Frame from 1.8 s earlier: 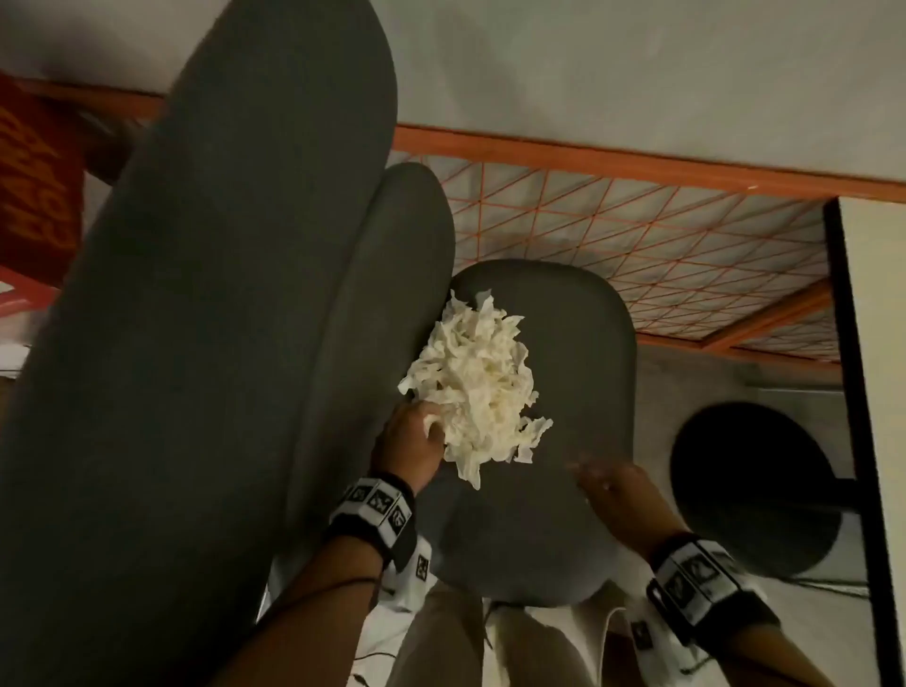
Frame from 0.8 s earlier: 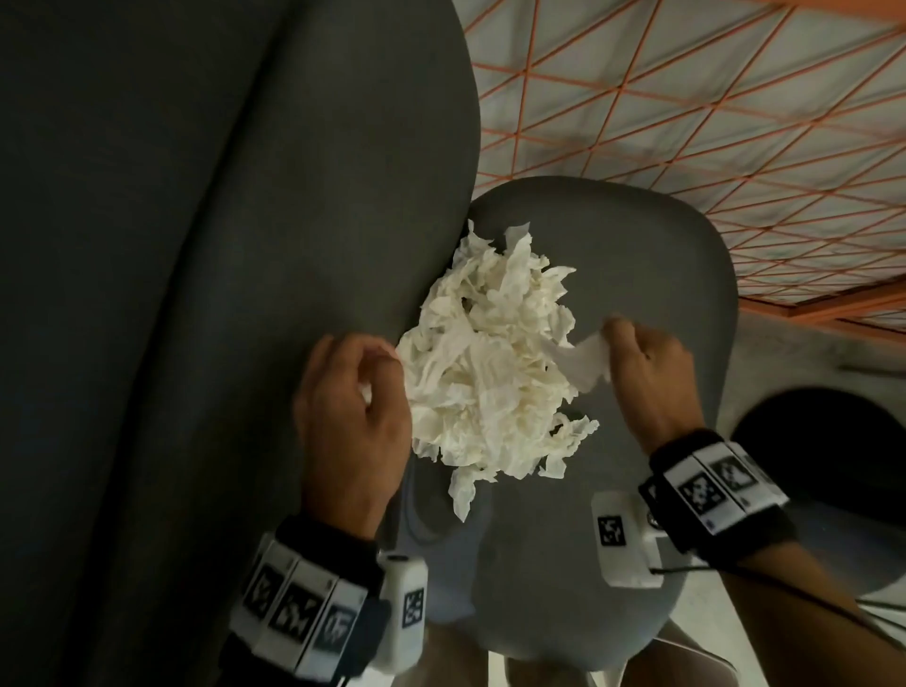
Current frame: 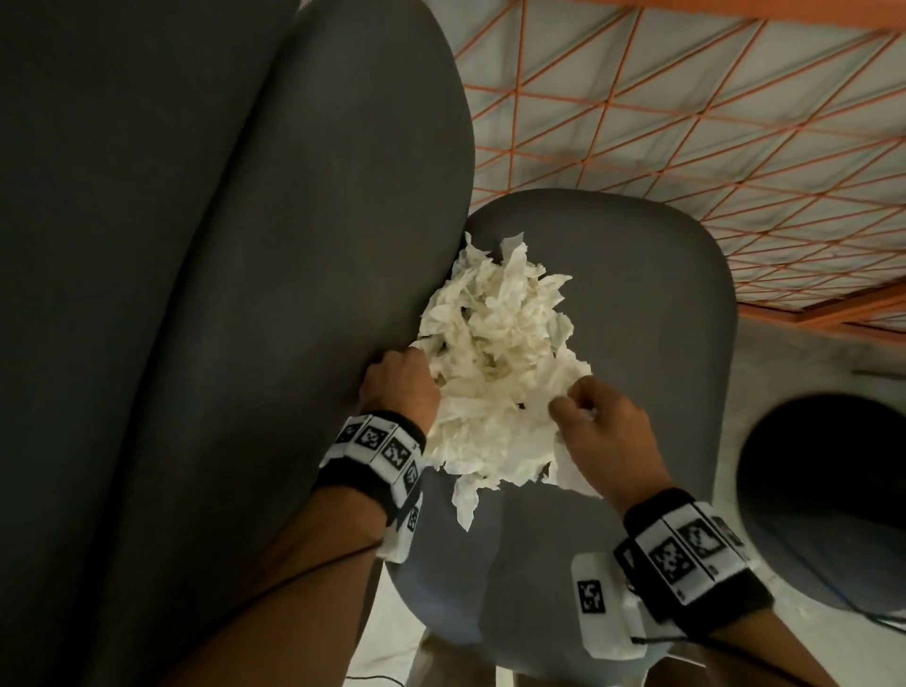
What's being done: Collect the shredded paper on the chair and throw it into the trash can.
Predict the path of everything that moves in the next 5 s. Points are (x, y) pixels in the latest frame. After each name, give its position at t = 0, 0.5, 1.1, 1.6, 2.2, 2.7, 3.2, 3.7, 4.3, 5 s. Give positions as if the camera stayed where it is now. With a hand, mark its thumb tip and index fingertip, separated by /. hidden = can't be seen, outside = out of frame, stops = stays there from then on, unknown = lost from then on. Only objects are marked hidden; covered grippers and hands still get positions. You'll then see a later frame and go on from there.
handful of white shredded paper: (571, 456) (584, 479) (528, 438) (534, 463) (606, 471) (549, 413) (586, 433) (639, 474) (649, 551) (622, 675)
handful of white shredded paper: hidden hidden (384, 440) (435, 411) (401, 435) (434, 400) (415, 409) (463, 456) (544, 506) (590, 626)
left hand: (419, 377)/(419, 369) (456, 372)/(455, 348) (413, 418)/(405, 446) (463, 414)/(450, 389) (420, 420)/(411, 433) (464, 407)/(440, 377) (439, 404)/(421, 393) (501, 447)/(492, 440) (554, 508)/(575, 500) (610, 646)/(616, 658)
right hand: (556, 399)/(570, 419) (588, 408)/(580, 429) (485, 402)/(485, 393) (519, 403)/(511, 400) (593, 419)/(584, 444) (531, 394)/(539, 350) (565, 388)/(589, 425) (657, 435)/(645, 432) (679, 513)/(696, 519) (682, 650)/(614, 632)

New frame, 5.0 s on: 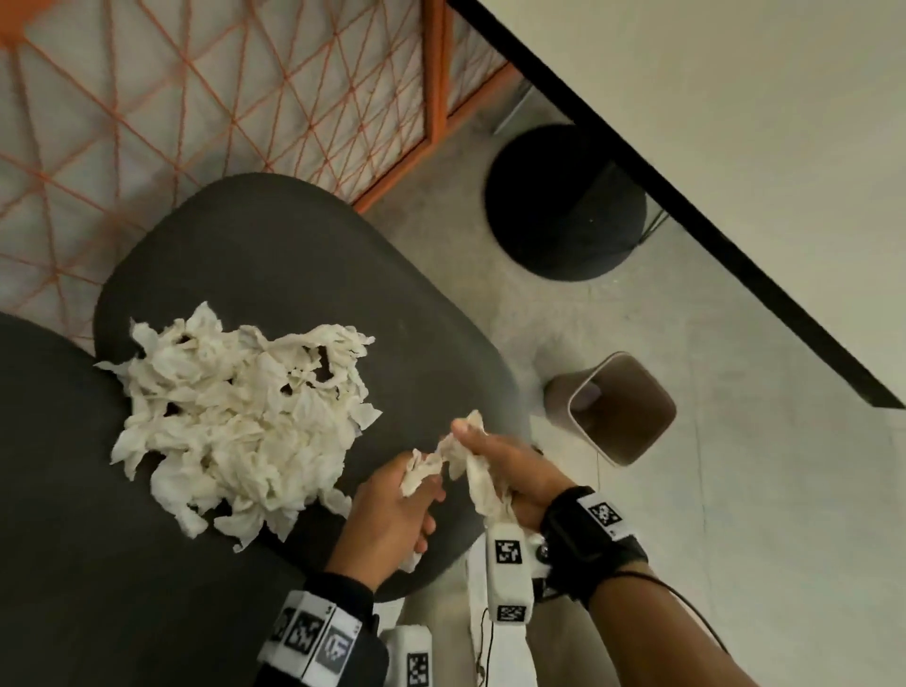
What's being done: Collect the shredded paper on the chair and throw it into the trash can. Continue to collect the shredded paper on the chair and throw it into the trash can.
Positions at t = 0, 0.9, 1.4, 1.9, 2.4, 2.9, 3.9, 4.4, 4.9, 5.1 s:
handful of white shredded paper: (478, 467) (629, 484) (650, 406) (608, 412) (608, 412) hidden hidden hidden hidden hidden
handful of white shredded paper: (419, 476) (618, 450) (633, 407) (600, 408) (600, 408) hidden hidden hidden hidden hidden
handful of white shredded paper: hidden hidden hidden hidden hidden hidden (357, 354) (327, 349) (362, 369) (374, 364)
handful of white shredded paper: hidden hidden hidden hidden hidden (296, 499) (203, 533) (267, 468) (206, 518) (310, 502)
left hand: (434, 471)/(443, 472) (636, 457)/(627, 466) (630, 418)/(645, 398) (604, 440)/(610, 429) (612, 475)/(614, 456) (305, 492)/(297, 476) (220, 531)/(205, 520) (275, 454)/(262, 449) (214, 500)/(202, 497) (259, 440)/(239, 436)
right hand: (451, 425)/(440, 458) (657, 484)/(637, 461) (650, 419)/(662, 410) (628, 451)/(626, 437) (619, 463)/(611, 452) (392, 386)/(387, 384) (351, 340)/(355, 348) (307, 379)/(288, 346) (339, 342)/(348, 345) (350, 323)/(338, 327)

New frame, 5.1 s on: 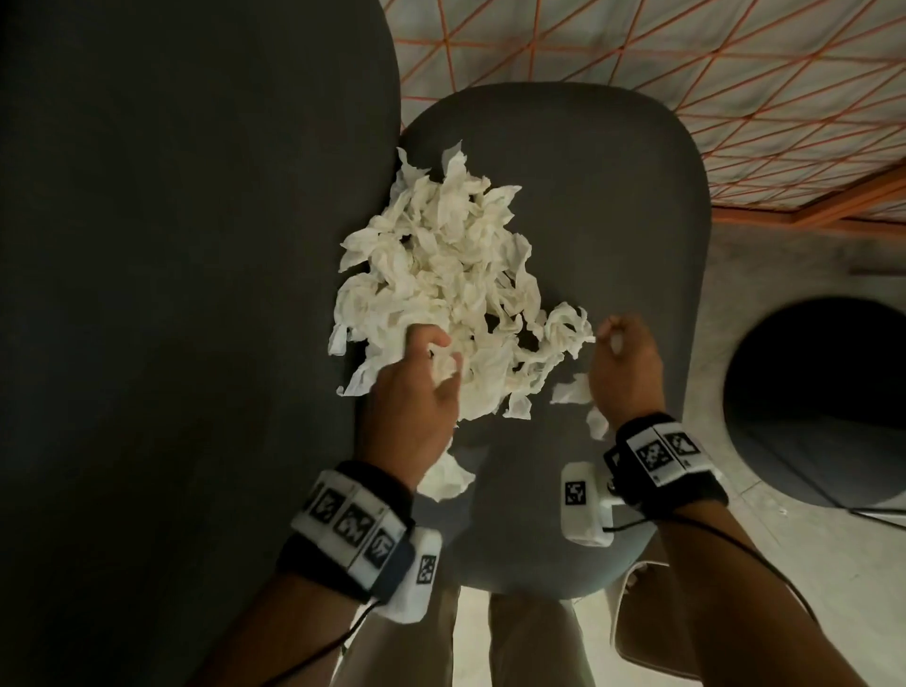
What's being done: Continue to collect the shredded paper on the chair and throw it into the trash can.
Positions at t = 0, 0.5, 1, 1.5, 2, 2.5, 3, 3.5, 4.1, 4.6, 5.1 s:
handful of white shredded paper: (586, 397) (585, 353) (560, 411) (530, 411) (575, 432) (601, 455) (561, 384) (567, 384) (562, 346) (610, 508) (608, 661)
handful of white shredded paper: (443, 460) (452, 446) (385, 458) (372, 337) (426, 470) (523, 388) (521, 436) (484, 449) (480, 460) (498, 430) (573, 564)
left hand: (459, 364)/(450, 345) (487, 362)/(470, 353) (363, 379)/(373, 369) (370, 319)/(358, 304) (404, 396)/(395, 385) (563, 407)/(534, 379) (530, 435)/(526, 425) (481, 430)/(481, 417) (474, 425)/(485, 412) (508, 438)/(537, 426) (605, 611)/(641, 607)
right hand: (609, 343)/(598, 335) (600, 318)/(590, 338) (571, 386)/(568, 367) (518, 391)/(527, 386) (582, 397)/(578, 415) (616, 400)/(598, 433) (582, 347)/(573, 300) (566, 325)/(570, 346) (562, 327)/(565, 342) (637, 473)/(642, 461) (645, 666)/outside

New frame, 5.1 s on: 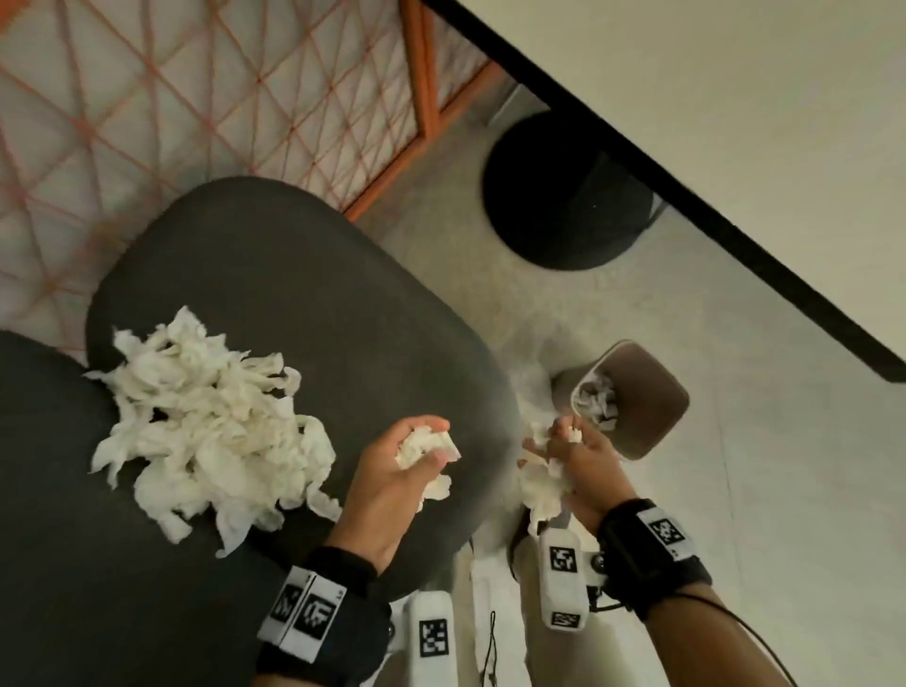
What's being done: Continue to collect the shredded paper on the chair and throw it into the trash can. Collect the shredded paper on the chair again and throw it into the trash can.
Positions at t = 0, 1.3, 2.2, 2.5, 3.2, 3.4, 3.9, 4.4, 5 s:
handful of white shredded paper: (545, 475) (638, 412) (604, 402) (604, 402) hidden hidden hidden hidden hidden
handful of white shredded paper: (428, 455) (629, 412) (595, 402) (595, 402) hidden hidden hidden hidden hidden
handful of white shredded paper: hidden hidden hidden hidden hidden hidden (312, 408) (299, 389) (279, 388)
handful of white shredded paper: hidden hidden hidden hidden hidden hidden (164, 525) (193, 456) (201, 464)
left hand: (445, 456)/(450, 429) (628, 427)/(651, 401) (591, 528)/(600, 508) (447, 559)/(454, 531) (214, 469)/(193, 456) (204, 482)/(198, 464) (166, 505)/(164, 524) (209, 438)/(196, 429) (212, 447)/(199, 430)
right hand: (540, 451)/(559, 441) (653, 424)/(658, 399) (636, 537)/(617, 525) (536, 522)/(512, 512) (299, 445)/(296, 423) (302, 436)/(298, 426) (307, 391)/(324, 396) (266, 396)/(266, 367) (251, 376)/(279, 379)

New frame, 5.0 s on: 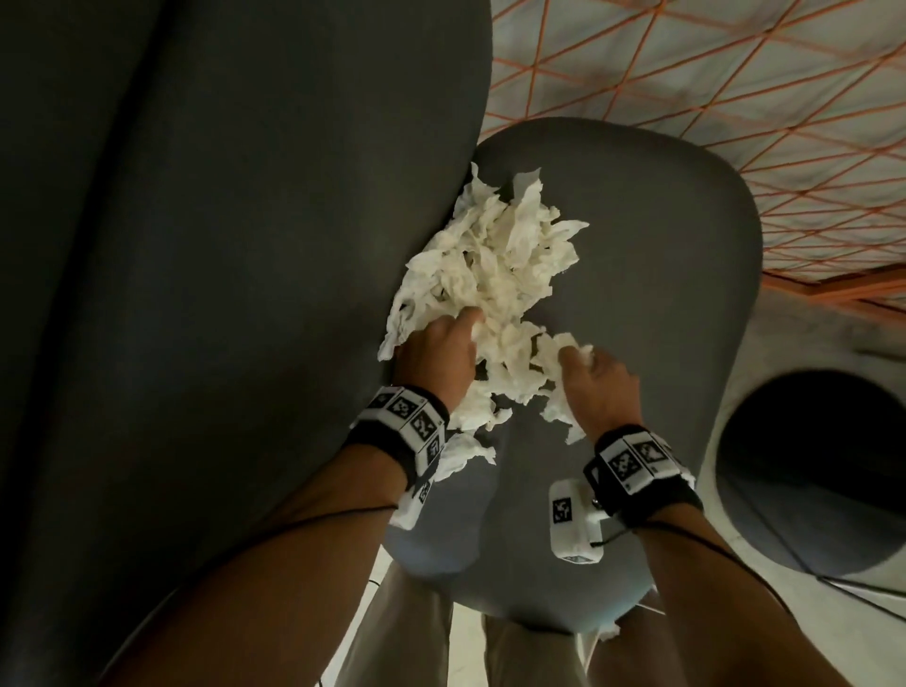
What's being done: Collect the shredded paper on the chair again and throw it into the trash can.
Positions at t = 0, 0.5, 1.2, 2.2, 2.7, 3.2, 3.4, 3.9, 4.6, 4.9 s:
handful of white shredded paper: (563, 382) (544, 371) (556, 396) (520, 390) (524, 413) (552, 442) (533, 455) (500, 459) (524, 468) (486, 454)
handful of white shredded paper: (450, 337) (410, 376) (436, 320) (426, 368) (390, 439) (457, 451) (466, 455) (424, 462) (436, 480) (431, 517)
left hand: (472, 341)/(479, 315) (425, 366)/(427, 386) (450, 307)/(451, 309) (446, 356)/(429, 343) (412, 425)/(412, 430) (477, 451)/(450, 432) (466, 456)/(460, 445) (427, 459)/(427, 434) (430, 439)/(431, 457) (414, 490)/(421, 473)
right hand: (565, 350)/(569, 375) (535, 355)/(535, 328) (564, 365)/(568, 378) (509, 371)/(510, 379) (539, 389)/(538, 371) (553, 416)/(558, 411) (530, 419)/(521, 411) (483, 421)/(493, 422) (502, 422)/(513, 446) (472, 431)/(468, 391)

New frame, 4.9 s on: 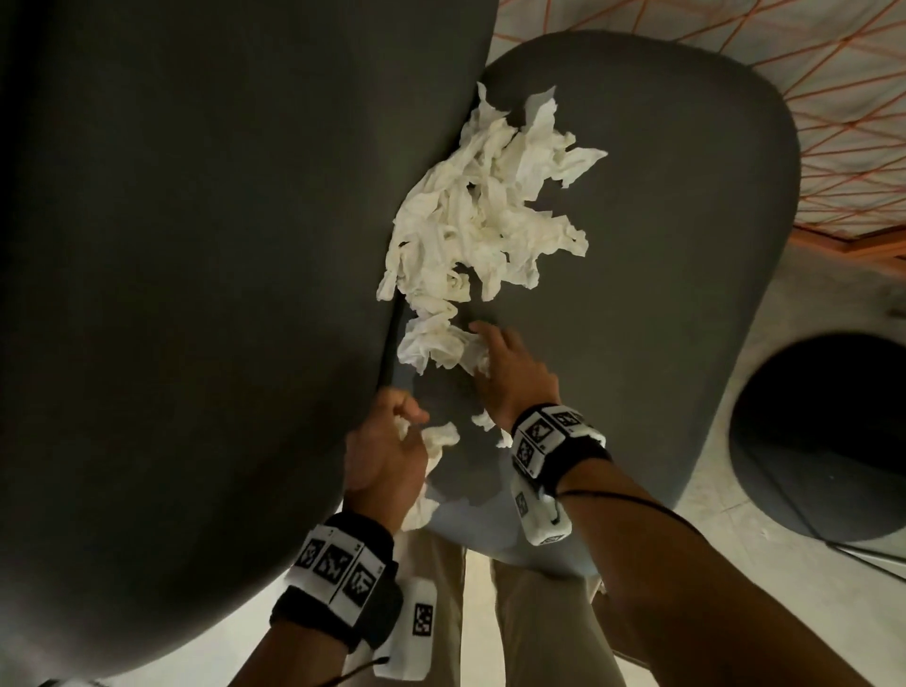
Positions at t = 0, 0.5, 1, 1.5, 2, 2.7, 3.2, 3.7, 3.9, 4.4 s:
handful of white shredded paper: (488, 397) (529, 410) (592, 420) (561, 392) (551, 476) outside outside outside (655, 670) outside
handful of white shredded paper: (429, 453) (468, 364) (498, 378) (520, 379) (518, 416) outside outside (663, 661) (642, 633) outside
left hand: (412, 426)/(420, 410) (470, 376)/(468, 341) (484, 389)/(483, 376) (503, 393)/(488, 418) (493, 420)/(554, 395) (648, 665)/(608, 670) outside (646, 638)/(680, 655) (619, 615)/(640, 612) (588, 677)/(600, 669)
right hand: (475, 373)/(471, 333) (514, 383)/(523, 382) (575, 394)/(575, 387) (538, 391)/(548, 343) (554, 463)/(558, 441) outside outside (641, 645)/(670, 650) (628, 645)/(646, 632) outside

